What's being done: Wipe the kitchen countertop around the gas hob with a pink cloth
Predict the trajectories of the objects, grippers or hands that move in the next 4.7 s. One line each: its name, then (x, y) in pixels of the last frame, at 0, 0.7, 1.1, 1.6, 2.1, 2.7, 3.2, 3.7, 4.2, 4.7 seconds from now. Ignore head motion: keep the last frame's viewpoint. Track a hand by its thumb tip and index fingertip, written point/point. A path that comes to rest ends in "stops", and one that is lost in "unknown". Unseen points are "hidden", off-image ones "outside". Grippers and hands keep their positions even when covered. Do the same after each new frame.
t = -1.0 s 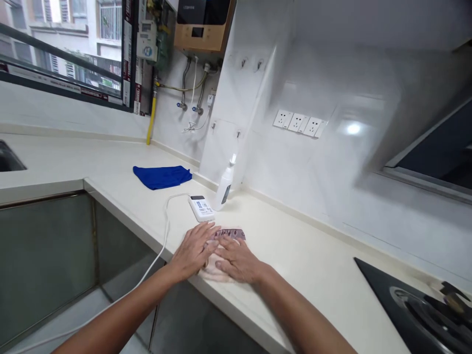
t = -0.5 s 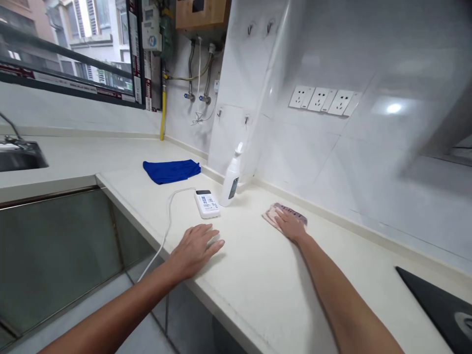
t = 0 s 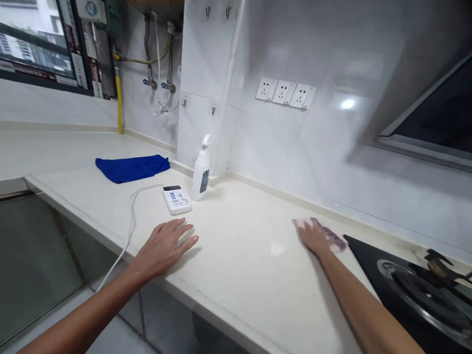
pink cloth with purple stripe: (320, 234) (279, 243) (310, 272) (296, 244) (331, 230) (376, 315) (363, 308) (352, 302) (336, 293) (334, 236)
right hand: (294, 225)/(295, 220) (283, 254)/(276, 241) (308, 287)/(300, 269) (297, 246)/(290, 235) (328, 227)/(330, 223) (375, 320)/(381, 311) unknown

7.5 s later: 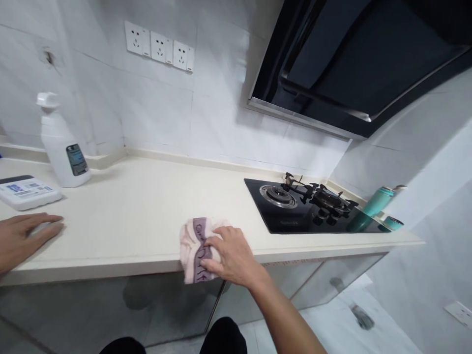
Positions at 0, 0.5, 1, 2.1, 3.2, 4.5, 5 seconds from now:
pink cloth with purple stripe: (203, 248) (214, 244) (223, 241) (183, 198) (219, 240) (275, 250) (322, 248)

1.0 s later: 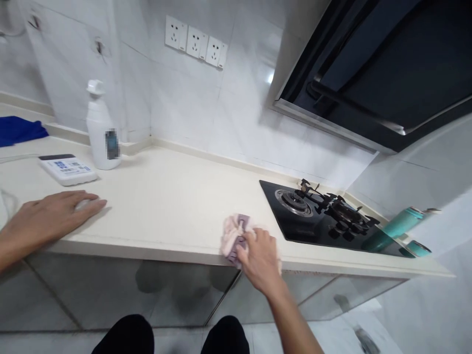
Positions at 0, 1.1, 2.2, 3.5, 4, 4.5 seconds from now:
pink cloth with purple stripe: (240, 239) (202, 191) (236, 238) (289, 256) (339, 262) (210, 309)
right hand: (236, 246)/(241, 240) (180, 196)/(193, 187) (236, 250)/(237, 238) (294, 269)/(294, 258) (322, 270)/(351, 262) (219, 298)/(216, 275)

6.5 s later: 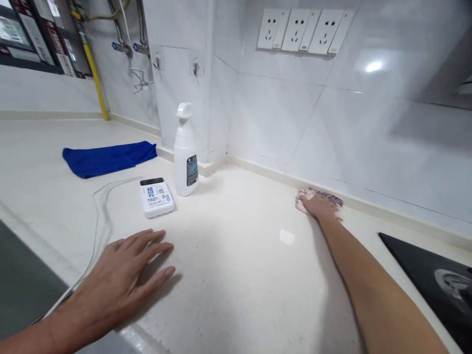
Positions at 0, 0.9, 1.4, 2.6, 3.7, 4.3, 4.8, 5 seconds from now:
pink cloth with purple stripe: (319, 202) (208, 219) outside hidden (374, 260) outside (305, 287) (206, 309)
left hand: (165, 271)/(172, 250) (162, 256)/(167, 232) (154, 264)/(171, 245) (178, 269)/(182, 245) (176, 255)/(178, 242) (178, 260)/(182, 247) (179, 262)/(183, 246) (175, 256)/(181, 241)
right hand: (301, 194)/(318, 197) (188, 223)/(201, 205) outside/(144, 342) unknown

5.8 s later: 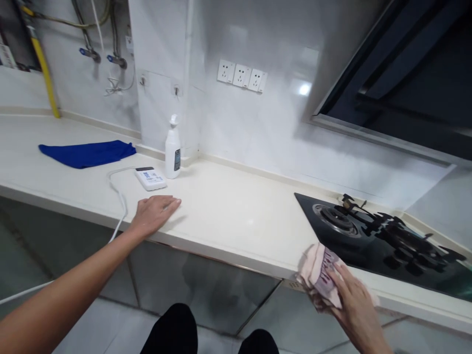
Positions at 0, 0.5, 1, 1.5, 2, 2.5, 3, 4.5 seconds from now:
pink cloth with purple stripe: (322, 275) (237, 252) (132, 226) (197, 245) (340, 277) (418, 268) (364, 245) hidden
left hand: (178, 201)/(177, 203) (180, 289)/(189, 276) (110, 280)/(117, 266) (160, 285)/(168, 273) (238, 251)/(241, 244) (245, 226)/(243, 224) (250, 236)/(246, 230) (244, 231)/(241, 226)
right hand: (329, 291)/(324, 270) (238, 263)/(223, 244) (103, 236)/(95, 229) (182, 260)/(169, 249) (341, 286)/(329, 275) (415, 278)/(424, 257) (344, 229)/(344, 226) unknown

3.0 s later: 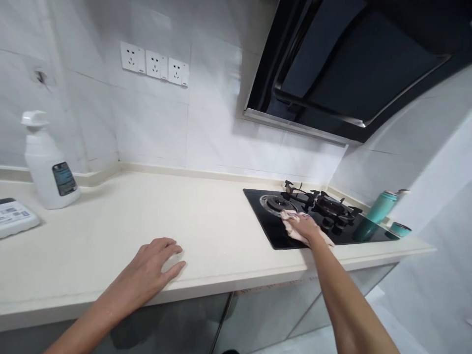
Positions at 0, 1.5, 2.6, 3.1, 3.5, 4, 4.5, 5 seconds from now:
pink cloth with purple stripe: (302, 228) hidden (306, 289) (236, 350) (228, 307) (217, 257) (251, 249) (130, 270)
left hand: (182, 264)/(182, 254) (178, 258)/(178, 250) (181, 261)/(181, 254) (180, 265)/(182, 255) (177, 264)/(181, 257) (200, 249)/(203, 235) (276, 261)/(267, 239) (146, 276)/(152, 247)

